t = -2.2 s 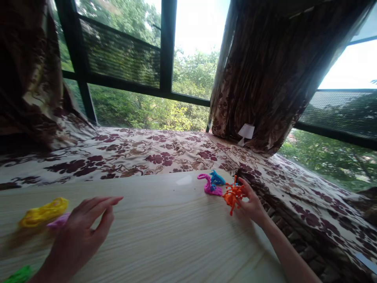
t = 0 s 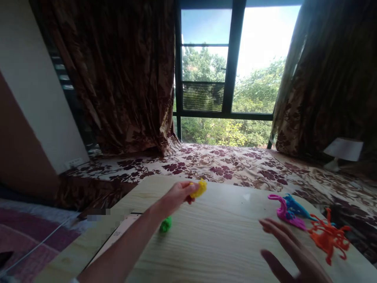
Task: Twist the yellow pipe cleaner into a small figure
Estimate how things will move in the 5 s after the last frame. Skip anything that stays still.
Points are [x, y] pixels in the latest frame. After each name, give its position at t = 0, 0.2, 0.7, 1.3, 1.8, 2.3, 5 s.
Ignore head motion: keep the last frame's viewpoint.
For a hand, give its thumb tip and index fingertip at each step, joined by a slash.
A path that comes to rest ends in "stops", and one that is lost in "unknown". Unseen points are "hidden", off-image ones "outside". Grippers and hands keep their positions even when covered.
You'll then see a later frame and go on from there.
yellow pipe cleaner: [199, 189] [223, 220] [218, 226] [221, 231] [256, 231] [223, 217] [233, 224]
left hand: [197, 187]/[200, 193] [225, 208]/[231, 221] [219, 206]/[228, 215] [220, 204]/[227, 219] [224, 206]/[243, 219] [221, 206]/[230, 205] [228, 198]/[232, 215]
right hand: [266, 259]/[261, 227] [230, 225]/[225, 202] [228, 233]/[222, 216] [229, 240]/[221, 225] [241, 225]/[246, 233] [223, 221]/[220, 204] unknown

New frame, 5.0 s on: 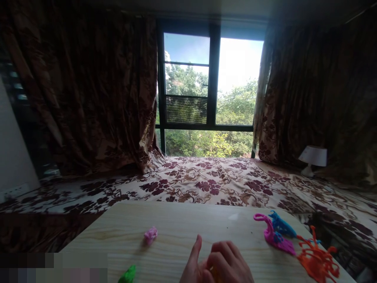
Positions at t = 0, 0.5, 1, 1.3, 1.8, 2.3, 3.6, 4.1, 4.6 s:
yellow pipe cleaner: [213, 272] [208, 272] [203, 273] [200, 273] [227, 273] [213, 279] [215, 257] stops
left hand: [207, 232]/[211, 259] [216, 243]/[220, 263] unknown

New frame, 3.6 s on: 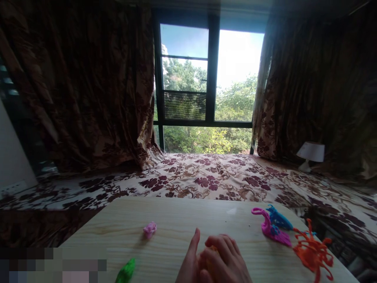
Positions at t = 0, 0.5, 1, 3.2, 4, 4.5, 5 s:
yellow pipe cleaner: [213, 250] [212, 250] [211, 250] [213, 251] [208, 246] [206, 254] [206, 259]
left hand: [205, 227]/[212, 247] [208, 232]/[222, 248] [208, 239]/[216, 242] [208, 241]/[212, 251] [205, 236]/[214, 249] [209, 239]/[212, 251] unknown
right hand: [205, 269]/[204, 261] [217, 256]/[216, 276] [218, 247]/[211, 235] [214, 251]/[213, 250] [220, 239]/[210, 242] [211, 257]/[207, 245] [208, 272]/[207, 240]

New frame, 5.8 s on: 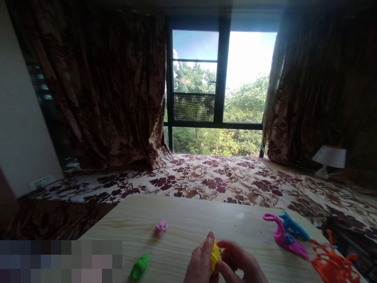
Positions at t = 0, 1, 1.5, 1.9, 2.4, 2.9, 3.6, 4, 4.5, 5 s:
yellow pipe cleaner: [215, 255] [211, 267] [215, 265] [218, 264] [232, 255] [220, 257] [210, 261] [213, 270] [225, 273] [235, 259]
left hand: [214, 233]/[218, 252] [219, 233]/[219, 260] [213, 230]/[217, 254] [215, 228]/[228, 247] [223, 241]/[235, 254] [220, 238]/[227, 248] [213, 233]/[214, 247] [215, 235]/[213, 264] [216, 239]/[223, 234] [212, 238]/[221, 233]
right hand: [221, 265]/[217, 248] [216, 278]/[214, 257] [218, 276]/[215, 259] [211, 273]/[216, 255] [232, 255]/[231, 260] [224, 265]/[220, 247] [226, 259]/[224, 242] [226, 255]/[223, 244] [239, 254]/[229, 248] [226, 243]/[224, 252]

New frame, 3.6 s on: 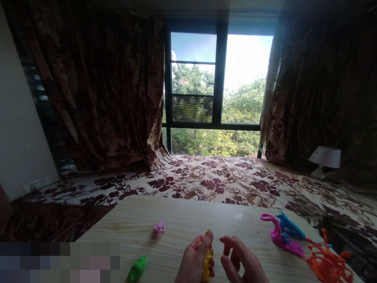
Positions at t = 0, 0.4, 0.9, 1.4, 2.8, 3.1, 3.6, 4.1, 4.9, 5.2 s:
yellow pipe cleaner: [207, 262] [210, 271] [222, 273] [232, 259] [205, 256] [194, 262] [201, 258] [214, 254] [216, 258] [220, 260]
left hand: [211, 233]/[212, 247] [213, 235]/[211, 264] [213, 240]/[221, 235] [209, 238]/[218, 233] [208, 242]/[209, 237] [199, 231]/[197, 248] [205, 237]/[213, 231] [211, 240]/[217, 240] [218, 249]/[220, 243] [216, 246]/[220, 242]
right hand: [224, 259]/[221, 242] [223, 255]/[220, 245] [236, 254]/[226, 248] [223, 243]/[221, 252] [216, 270]/[211, 257] [226, 274]/[224, 257] outside/[219, 262] [224, 276]/[222, 262] [223, 273]/[222, 276] [235, 259]/[231, 260]

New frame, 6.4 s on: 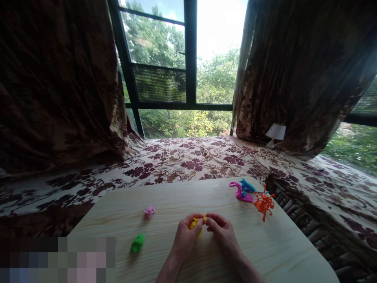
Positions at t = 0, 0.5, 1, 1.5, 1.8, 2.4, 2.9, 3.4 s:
yellow pipe cleaner: [196, 225] [192, 225] [186, 221] [185, 221] [183, 220] [184, 220] [186, 220] [186, 222]
left hand: [203, 219]/[205, 218] [199, 220]/[200, 218] [193, 216]/[191, 215] [193, 216]/[192, 215] [189, 214]/[190, 213] [189, 212]/[192, 209] [193, 214]/[194, 211] [193, 215]/[195, 214]
right hand: [210, 218]/[207, 216] [200, 224]/[201, 221] [194, 220]/[193, 217] [194, 216]/[193, 217] [191, 219]/[190, 214] [192, 218]/[191, 217] [196, 216]/[193, 217] [196, 215]/[195, 219]

